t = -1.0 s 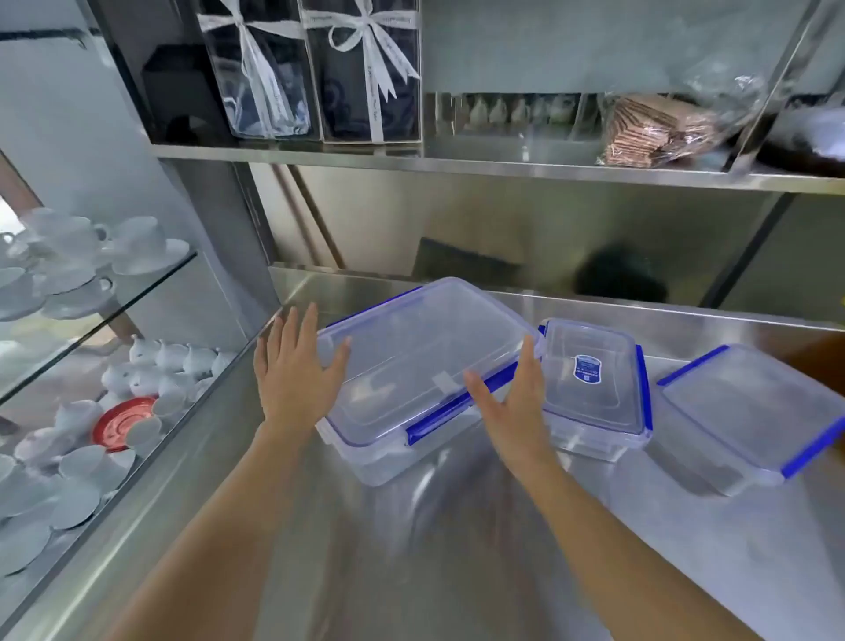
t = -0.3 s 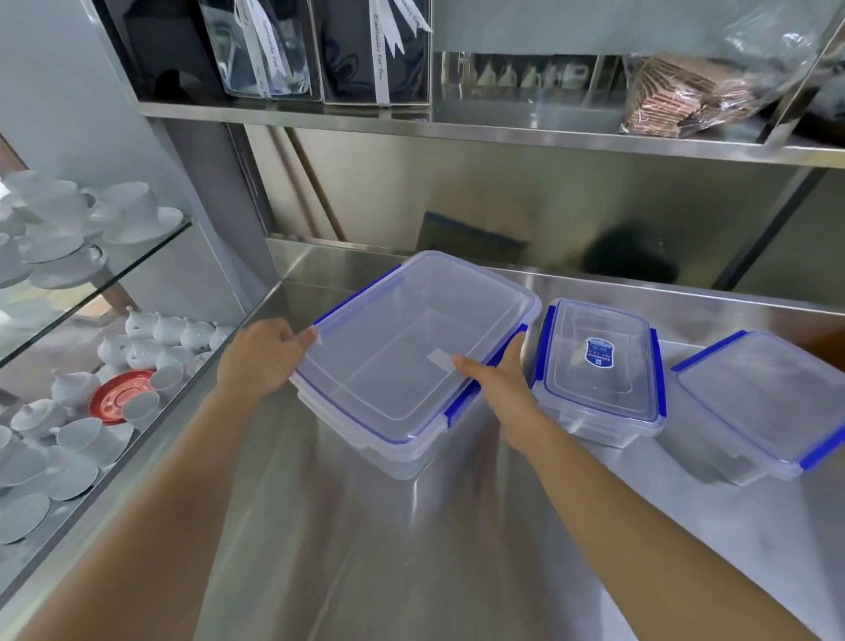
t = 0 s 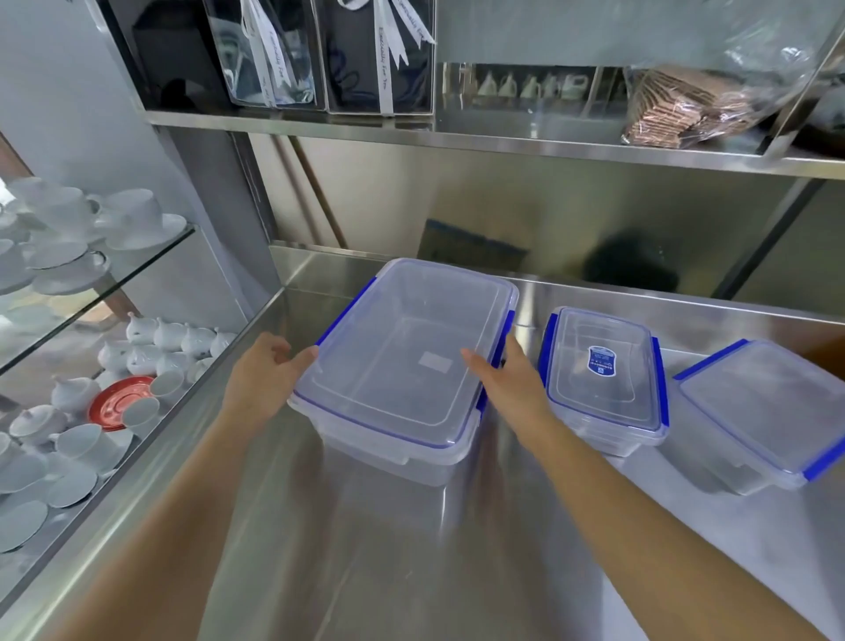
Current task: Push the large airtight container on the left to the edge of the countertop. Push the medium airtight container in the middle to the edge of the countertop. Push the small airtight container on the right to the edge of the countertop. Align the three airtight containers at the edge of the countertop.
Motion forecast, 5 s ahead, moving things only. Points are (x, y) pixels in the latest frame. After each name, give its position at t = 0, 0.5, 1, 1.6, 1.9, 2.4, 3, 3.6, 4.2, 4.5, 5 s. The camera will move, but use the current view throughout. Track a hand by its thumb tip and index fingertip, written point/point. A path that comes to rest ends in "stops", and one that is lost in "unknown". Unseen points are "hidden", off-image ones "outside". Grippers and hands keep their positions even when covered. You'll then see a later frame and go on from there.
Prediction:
small plain clear container with blue clips: (762, 412) (762, 412) (762, 412) (762, 412) (762, 412) (762, 412) (766, 402) (766, 393) (797, 397) (821, 402) (831, 408)
left hand: (317, 347)/(295, 353) (351, 365)/(326, 362) (358, 306)/(349, 308) (589, 396)/(563, 350) (592, 410)/(573, 370) (630, 387)/(613, 360) (729, 400)/(701, 372) (772, 433)/(747, 408) (792, 431)/(742, 386) (813, 434)/(760, 388) (597, 349)/(534, 325)
right hand: (459, 347)/(486, 323) (431, 447)/(489, 349) (501, 389)/(511, 363) (623, 440)/(645, 392) (637, 420)/(643, 386) (701, 388)/(709, 392) (761, 447)/(799, 427) outside outside outside (697, 376)/(722, 357)

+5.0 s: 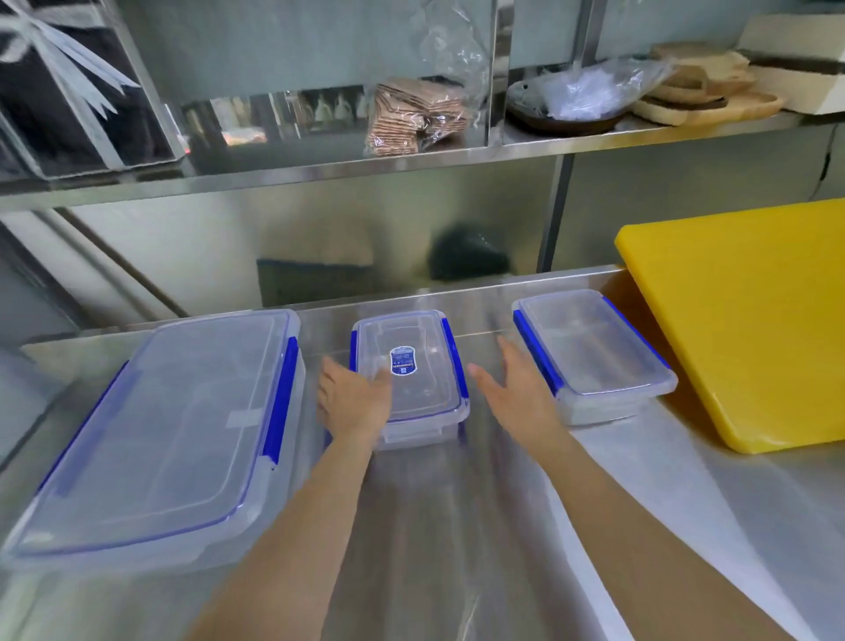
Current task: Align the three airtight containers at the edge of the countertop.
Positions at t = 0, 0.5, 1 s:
left hand: (387, 363)/(328, 355) (399, 388)/(375, 383) (208, 350)/(178, 339)
right hand: (470, 364)/(496, 336) (442, 393)/(453, 363) (300, 402)/(334, 367)

